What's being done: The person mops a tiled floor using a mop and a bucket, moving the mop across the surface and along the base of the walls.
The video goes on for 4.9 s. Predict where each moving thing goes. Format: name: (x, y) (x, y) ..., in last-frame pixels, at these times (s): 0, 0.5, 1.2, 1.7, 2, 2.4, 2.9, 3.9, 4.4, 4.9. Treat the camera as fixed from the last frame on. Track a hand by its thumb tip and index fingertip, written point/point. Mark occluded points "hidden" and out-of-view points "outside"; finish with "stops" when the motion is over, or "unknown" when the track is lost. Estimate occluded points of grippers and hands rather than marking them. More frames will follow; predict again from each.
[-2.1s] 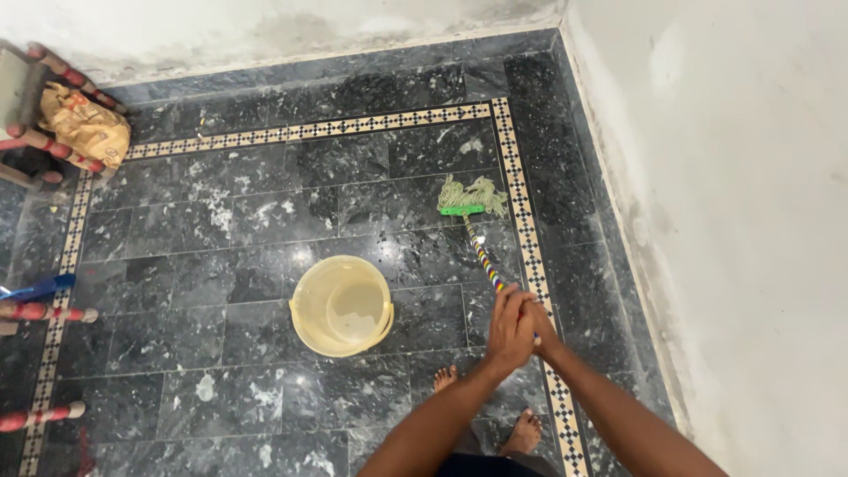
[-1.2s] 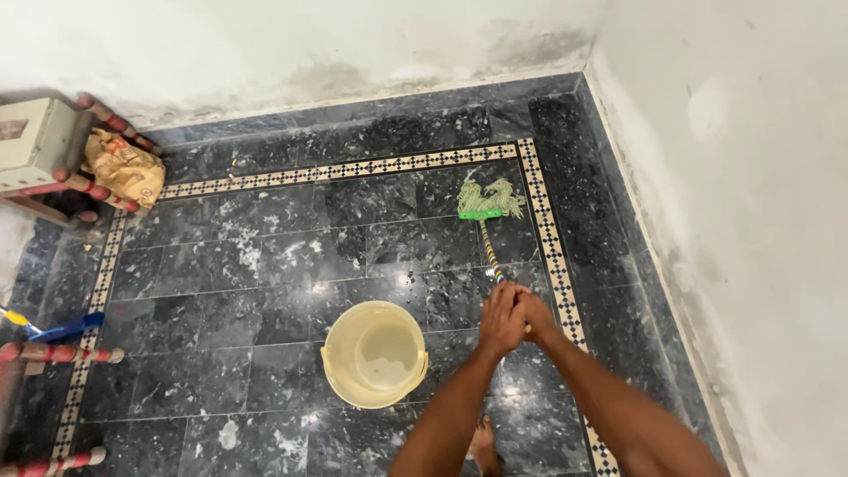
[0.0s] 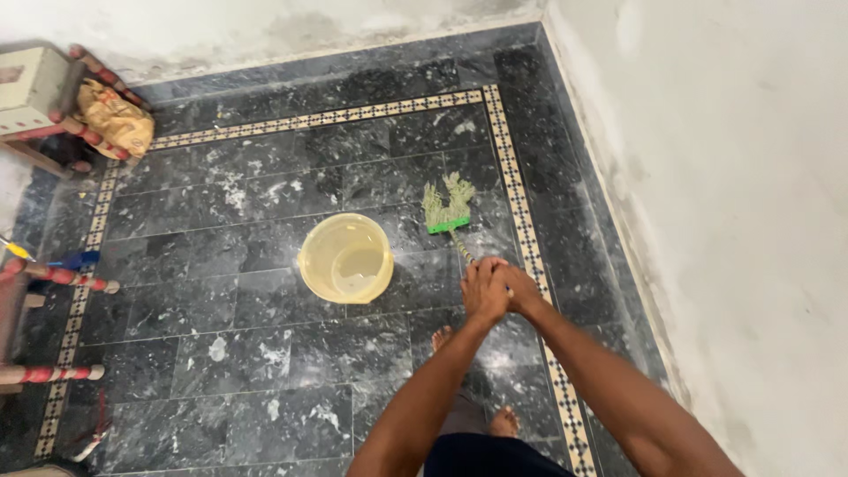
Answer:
green-headed string mop with striped handle: (461, 248) (463, 269) (446, 217) (434, 167) (420, 153) (408, 169) (422, 211) (499, 272) (506, 251) (493, 189)
left hand: (510, 283)/(510, 267) (502, 292)/(475, 283) (481, 260)/(469, 247) (460, 202)/(435, 191) (443, 185)/(432, 176) (449, 211)/(429, 205) (489, 253)/(465, 251) (577, 365)/(557, 351) (556, 327)/(533, 304) (527, 243)/(513, 238)
right hand: (488, 295)/(492, 280) (482, 316)/(485, 282) (463, 279)/(465, 246) (443, 212)/(444, 188) (433, 201)/(432, 181) (433, 231)/(428, 205) (467, 270)/(462, 243) (539, 382)/(550, 343) (519, 341)/(537, 306) (498, 256)/(511, 229)

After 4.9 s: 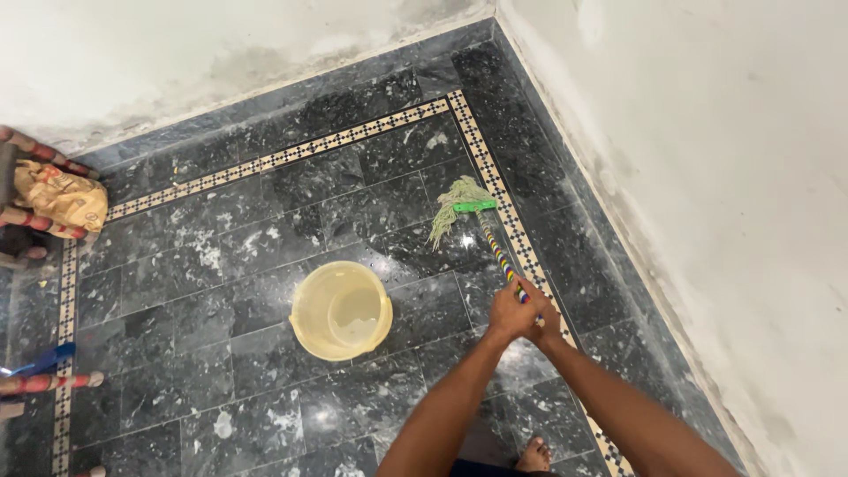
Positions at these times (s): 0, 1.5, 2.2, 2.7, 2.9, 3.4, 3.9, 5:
green-headed string mop with striped handle: (490, 237) (545, 270) (557, 285) (552, 246) (544, 210) (546, 171) (566, 202) (665, 335)
left hand: (541, 297)/(522, 287) (631, 357)/(594, 331) (637, 357)/(599, 336) (617, 289)/(584, 285) (598, 263)/(563, 257) (624, 233)/(605, 185) (655, 249)/(620, 239) (802, 431)/(777, 396)
right hand: (509, 309)/(518, 277) (579, 332)/(577, 319) (588, 341)/(589, 324) (577, 284)/(576, 276) (566, 257)/(566, 247) (573, 212)/(572, 199) (600, 252)/(599, 246) (706, 398)/(707, 370)

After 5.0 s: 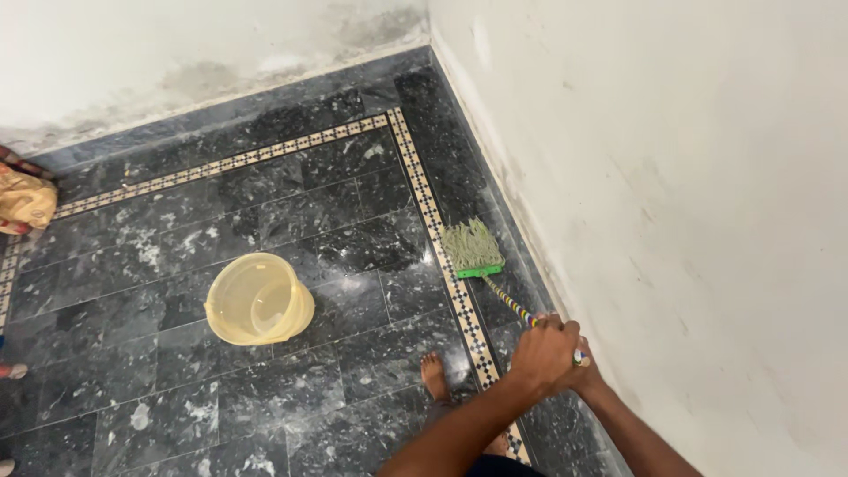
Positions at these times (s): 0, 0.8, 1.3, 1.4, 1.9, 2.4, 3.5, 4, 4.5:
green-headed string mop with striped handle: (501, 294) (485, 237) (478, 232) (475, 224) (472, 175) (490, 199) (536, 297) (511, 244) (489, 186)
left hand: (581, 361)/(567, 334) (553, 304)/(555, 298) (530, 293)/(533, 293) (523, 300)/(523, 300) (526, 213)/(517, 200) (538, 246)/(531, 227) (620, 392)/(602, 359) (568, 309)/(562, 295) (538, 240)/(537, 214)
right hand: (540, 354)/(546, 331) (519, 299)/(510, 284) (505, 285)/(497, 274) (500, 281)/(495, 272) (498, 207)/(494, 202) (509, 236)/(506, 232) (577, 329)/(559, 325) (539, 280)/(524, 272) (506, 217)/(499, 208)

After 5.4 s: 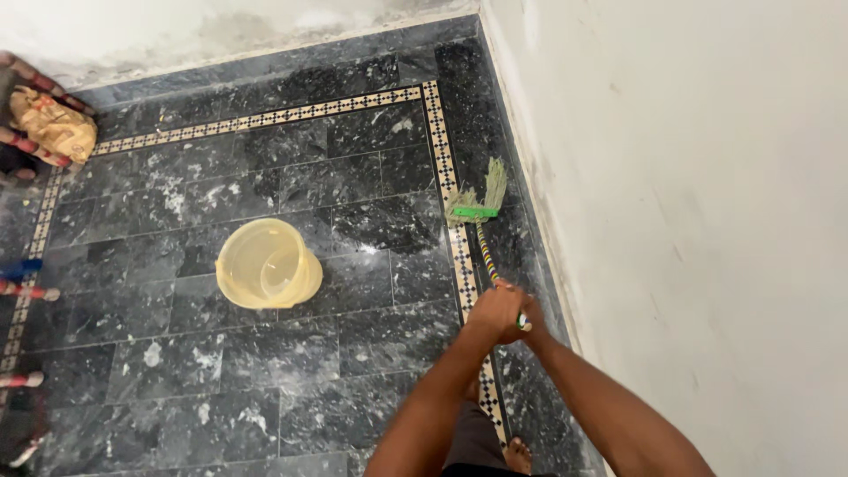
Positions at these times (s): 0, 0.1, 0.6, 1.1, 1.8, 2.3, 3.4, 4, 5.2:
green-headed string mop with striped handle: (484, 246) (480, 262) (462, 325) (430, 378) (420, 285) (419, 227) (388, 330) (369, 453) (360, 278)
left hand: (521, 323)/(520, 300) (519, 343)/(521, 315) (501, 407)/(502, 383) outside/(456, 474) (456, 378)/(448, 361) (448, 295)/(448, 266) (411, 445)/(417, 405) outside (377, 342)/(381, 315)
right hand: (501, 301)/(498, 281) (496, 330)/(496, 300) (472, 398)/(476, 361) (444, 439)/(443, 416) (438, 345)/(437, 321) (429, 277)/(431, 257) (407, 390)/(401, 369) outside (381, 302)/(371, 300)

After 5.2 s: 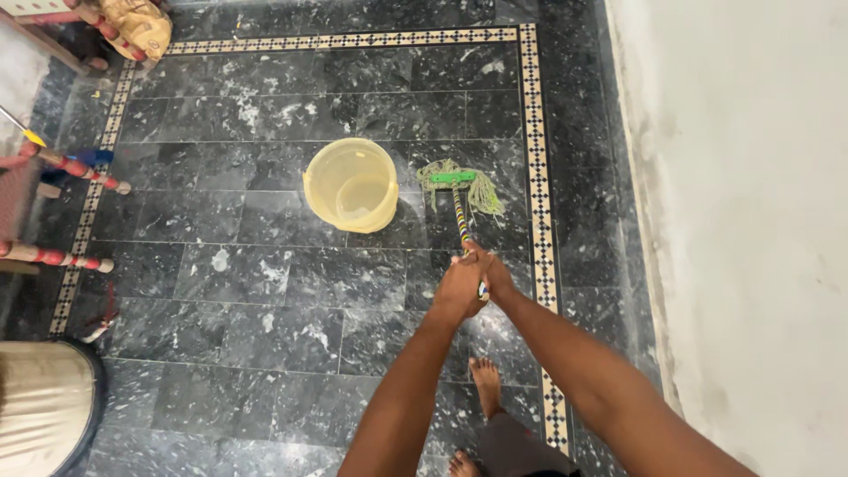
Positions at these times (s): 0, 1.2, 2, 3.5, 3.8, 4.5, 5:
green-headed string mop with striped handle: (461, 216) (429, 289) (406, 358) (458, 197) (461, 234) (468, 356) (480, 384)
left hand: (484, 281)/(490, 255) (443, 381)/(453, 346) (406, 450)/(418, 420) (479, 267)/(485, 239) (484, 317)/(492, 286) (476, 475)/(492, 434) outside/(508, 463)
right hand: (474, 245)/(460, 243) (440, 340)/(432, 324) (394, 411)/(408, 383) (463, 244)/(462, 234) (469, 285)/(468, 275) (463, 407)/(472, 382) (471, 429)/(486, 403)

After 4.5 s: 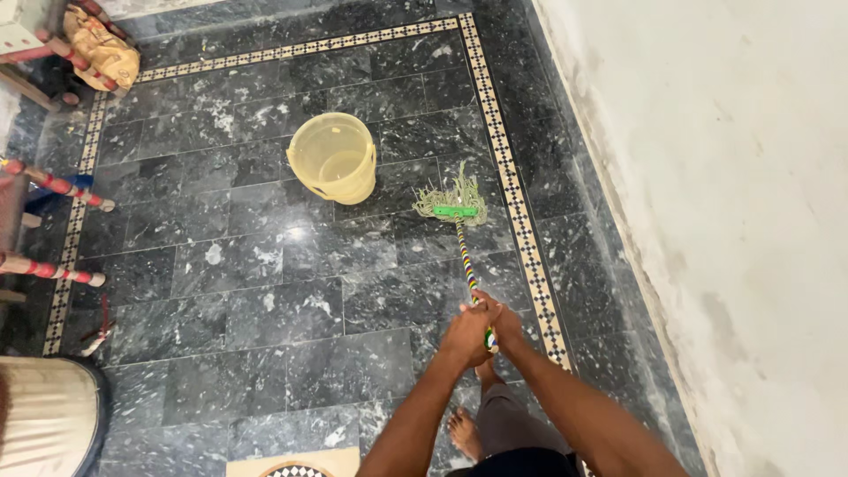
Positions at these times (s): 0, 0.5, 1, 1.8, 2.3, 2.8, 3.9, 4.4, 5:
green-headed string mop with striped handle: (465, 256) (479, 272) (492, 218) (505, 136) (511, 138) (503, 187) (516, 156) (525, 119) (540, 137)
left hand: (490, 345)/(498, 308) (509, 348)/(514, 322) (524, 275)/(520, 255) (563, 168)/(530, 146) (529, 167)/(516, 161) (520, 220)/(528, 228) (524, 219)/(519, 190) (537, 174)/(532, 156) (580, 186)/(567, 182)
right hand: (468, 309)/(473, 292) (479, 322)/(488, 303) (501, 261)/(495, 247) (515, 178)/(516, 168) (526, 171)/(526, 160) (523, 221)/(522, 210) (523, 192)/(528, 180) (544, 156)/(551, 145) (587, 167)/(585, 159)

